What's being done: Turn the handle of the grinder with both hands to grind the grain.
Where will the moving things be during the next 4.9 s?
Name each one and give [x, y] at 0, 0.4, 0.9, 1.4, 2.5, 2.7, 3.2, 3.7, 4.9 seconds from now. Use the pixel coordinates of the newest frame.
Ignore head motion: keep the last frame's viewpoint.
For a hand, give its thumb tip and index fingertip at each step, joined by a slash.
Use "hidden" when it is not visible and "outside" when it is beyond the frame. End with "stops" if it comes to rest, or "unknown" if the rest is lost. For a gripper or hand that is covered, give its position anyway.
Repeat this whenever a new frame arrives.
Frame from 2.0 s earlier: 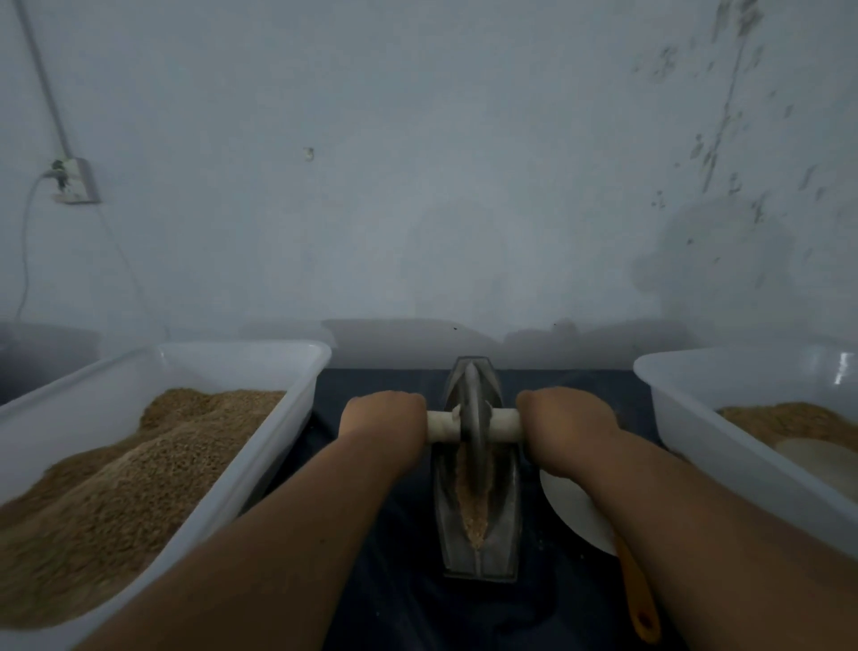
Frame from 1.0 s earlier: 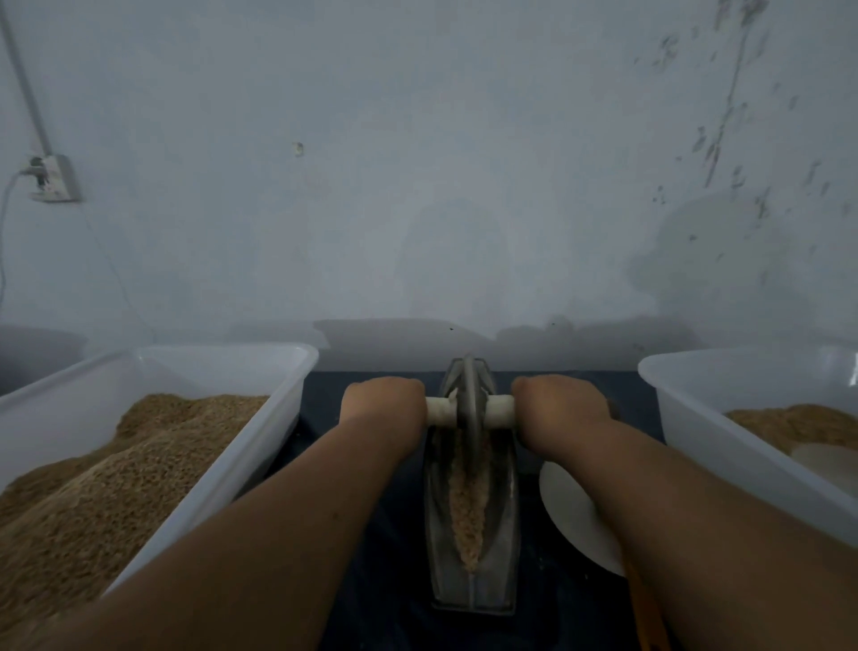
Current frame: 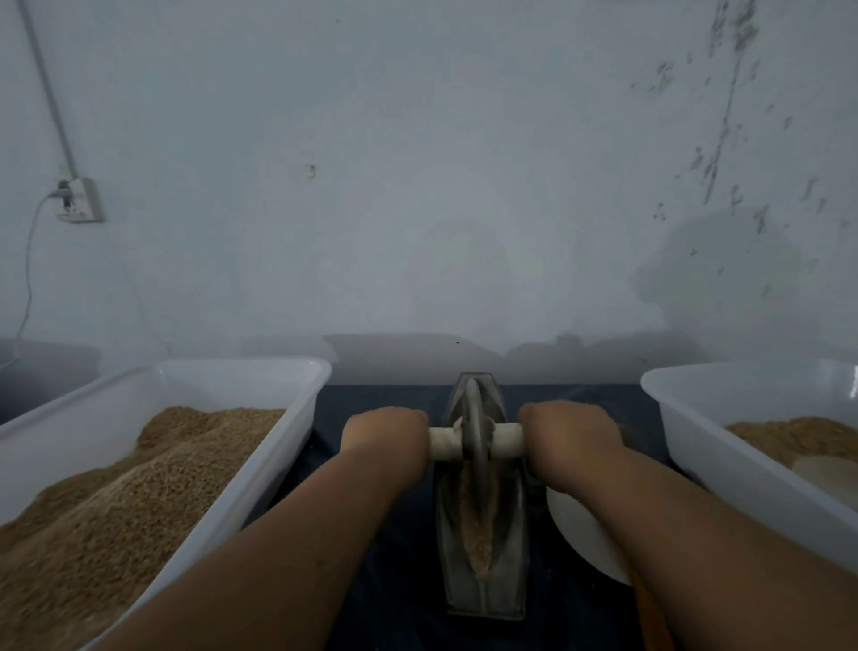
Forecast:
metal grinding wheel with white handle: [476, 440] [478, 427] [486, 475] [477, 435] [479, 467] [477, 444] [474, 434] [478, 473] [477, 477]
left hand: [407, 453]/[412, 433] [413, 432]/[419, 417] [396, 474]/[407, 452] [410, 441]/[413, 426] [397, 477]/[405, 452] [404, 453]/[411, 433] [410, 441]/[414, 424] [398, 493]/[404, 461] [400, 502]/[402, 469]
right hand: [538, 453]/[532, 435] [533, 432]/[531, 419] [554, 485]/[553, 470] [533, 440]/[530, 428] [551, 479]/[539, 458] [537, 447]/[534, 433] [533, 436]/[527, 422] [549, 488]/[543, 471] [552, 489]/[550, 477]

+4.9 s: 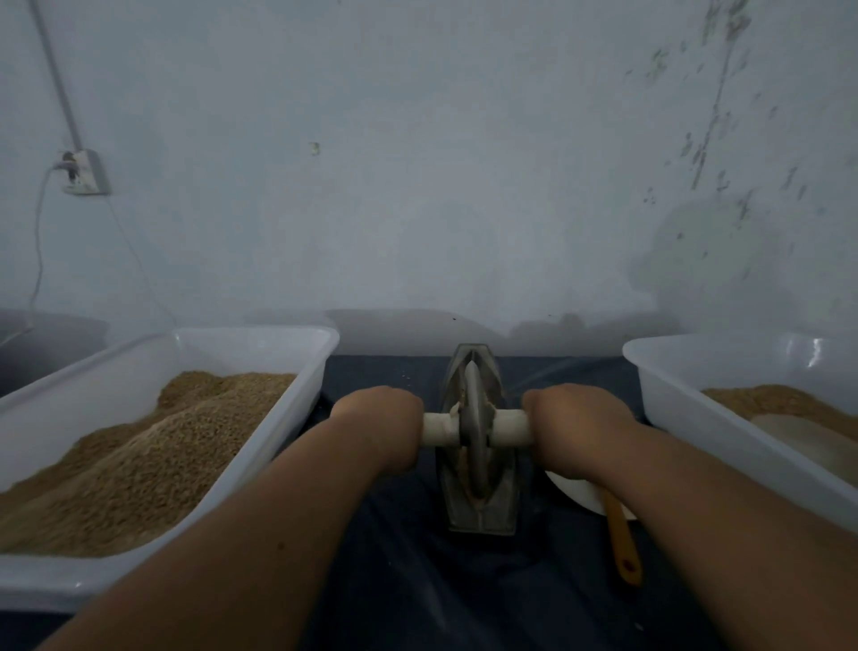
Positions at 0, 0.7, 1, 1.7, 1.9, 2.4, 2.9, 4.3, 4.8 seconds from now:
metal grinding wheel with white handle: [475, 428] [479, 374] [472, 393] [477, 418] [474, 392] [472, 397] [479, 427] [478, 436] [476, 387]
left hand: [406, 449]/[407, 422] [420, 372]/[425, 367] [413, 408]/[418, 390] [407, 424]/[413, 404] [413, 401]/[417, 385] [411, 407]/[417, 390] [403, 436]/[411, 415] [399, 448]/[407, 422] [415, 387]/[422, 378]
right hand: [540, 439]/[539, 427] [522, 381]/[523, 373] [527, 393]/[522, 383] [539, 432]/[534, 420] [526, 399]/[521, 390] [528, 400]/[523, 386] [547, 442]/[541, 430] [554, 450]/[545, 440] [527, 391]/[523, 377]

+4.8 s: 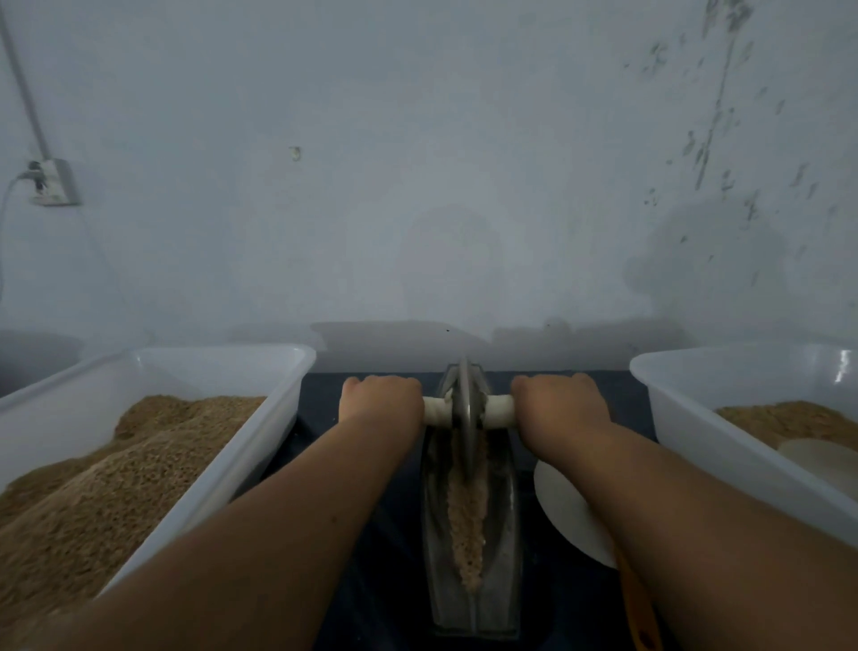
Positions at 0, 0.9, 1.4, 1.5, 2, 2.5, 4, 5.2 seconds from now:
metal grinding wheel with white handle: [466, 411] [471, 474] [469, 416] [468, 418] [466, 468] [473, 474] [468, 447] [469, 447]
left hand: [398, 412]/[407, 401] [381, 480]/[391, 453] [396, 422]/[405, 405] [397, 425]/[405, 408] [380, 475]/[389, 454] [385, 474]/[393, 455] [386, 454]/[394, 439] [386, 455]/[396, 441]
right hand: [524, 414]/[519, 399] [553, 486]/[548, 468] [528, 428]/[525, 406] [531, 424]/[527, 407] [545, 468]/[541, 453] [552, 485]/[546, 471] [538, 465]/[533, 447] [540, 460]/[536, 444]

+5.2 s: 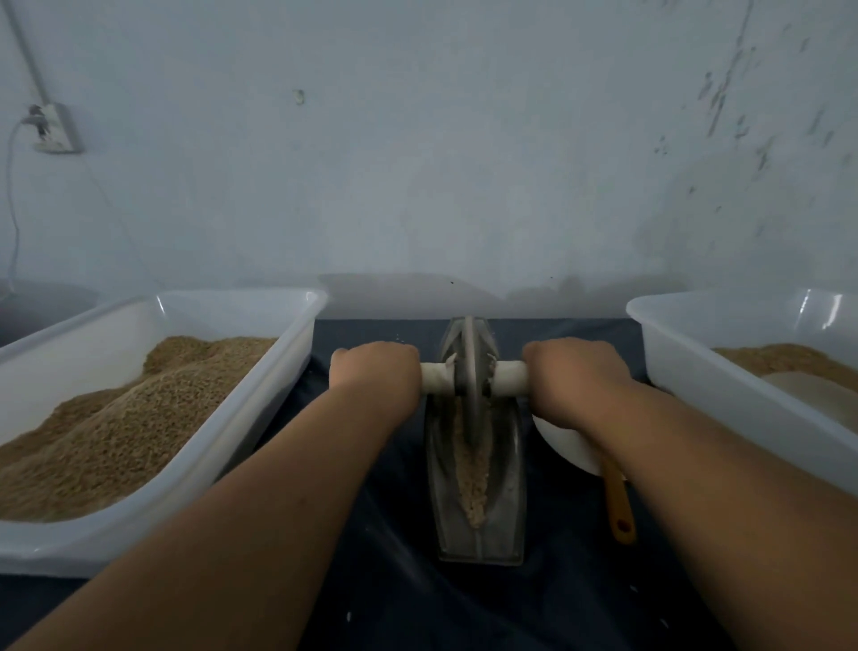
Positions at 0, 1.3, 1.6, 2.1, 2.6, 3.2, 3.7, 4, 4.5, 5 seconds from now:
metal grinding wheel with white handle: [472, 377] [473, 376] [468, 360] [474, 417] [473, 373] [467, 385] [475, 405] [470, 361] [474, 391] [476, 410]
left hand: [396, 384]/[405, 371] [398, 379]/[409, 367] [402, 368]/[409, 355] [387, 427]/[396, 407] [400, 375]/[408, 359] [396, 396]/[402, 380] [395, 414]/[404, 397] [403, 366]/[410, 352] [395, 397]/[403, 379] [409, 425]/[423, 389]
right hand: [537, 389]/[534, 374] [536, 389]/[532, 372] [536, 364]/[532, 351] [555, 418]/[555, 406] [529, 386]/[528, 369] [540, 383]/[535, 370] [552, 415]/[545, 403] [531, 365]/[530, 353] [546, 401]/[541, 387] [535, 431]/[522, 404]

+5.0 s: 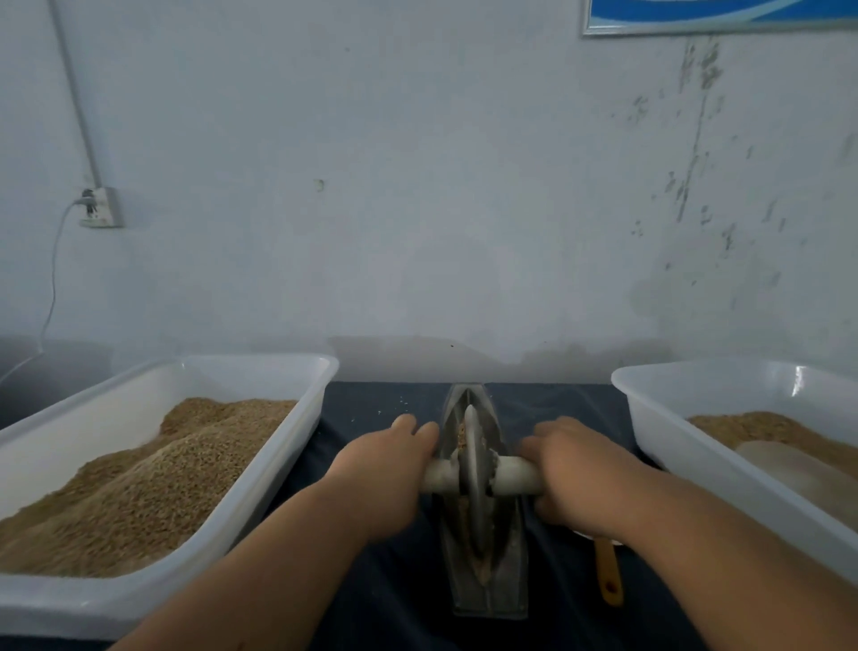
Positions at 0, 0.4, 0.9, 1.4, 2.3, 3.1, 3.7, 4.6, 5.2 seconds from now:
metal grinding wheel with white handle: [476, 475] [476, 436] [475, 469] [472, 444] [477, 484] [472, 438] [472, 469] [480, 478] [474, 423]
left hand: [414, 489]/[428, 454] [407, 437]/[418, 415] [393, 477]/[406, 460] [398, 450]/[408, 438] [393, 499]/[404, 478] [401, 446]/[411, 432] [399, 489]/[408, 471] [396, 490]/[410, 470] [408, 429]/[420, 417]
right hand: [530, 497]/[518, 470] [520, 452]/[523, 433] [536, 480]/[537, 465] [527, 445]/[528, 437] [552, 500]/[554, 485] [526, 447]/[528, 432] [543, 484]/[536, 467] [550, 497]/[544, 480] [527, 431]/[524, 418]

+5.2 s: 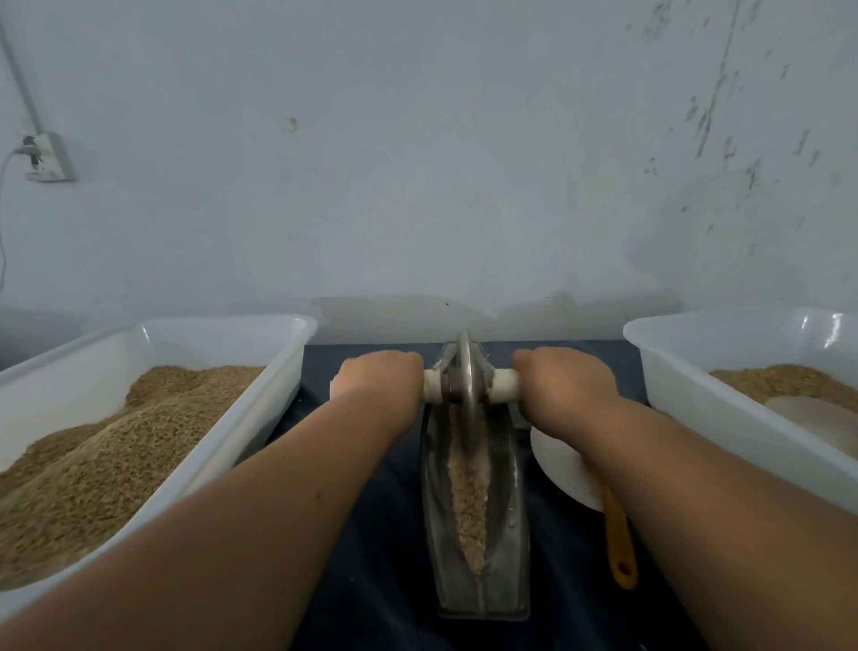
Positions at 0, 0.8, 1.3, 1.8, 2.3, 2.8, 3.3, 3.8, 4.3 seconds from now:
metal grinding wheel with white handle: [468, 385] [473, 453] [462, 389] [469, 416] [468, 438] [472, 387] [476, 440] [468, 393] [470, 425]
left hand: [395, 394]/[407, 380] [377, 462]/[390, 443] [391, 400]/[405, 386] [388, 422]/[402, 408] [382, 457]/[395, 438] [400, 386]/[413, 381] [389, 453]/[402, 428] [396, 406]/[408, 392] [389, 443]/[403, 423]
right hand: [528, 393]/[525, 378] [559, 469]/[551, 454] [527, 394]/[522, 374] [545, 423]/[536, 410] [554, 450]/[539, 435] [523, 399]/[527, 381] [553, 467]/[542, 446] [527, 402]/[523, 387] [549, 437]/[538, 422]

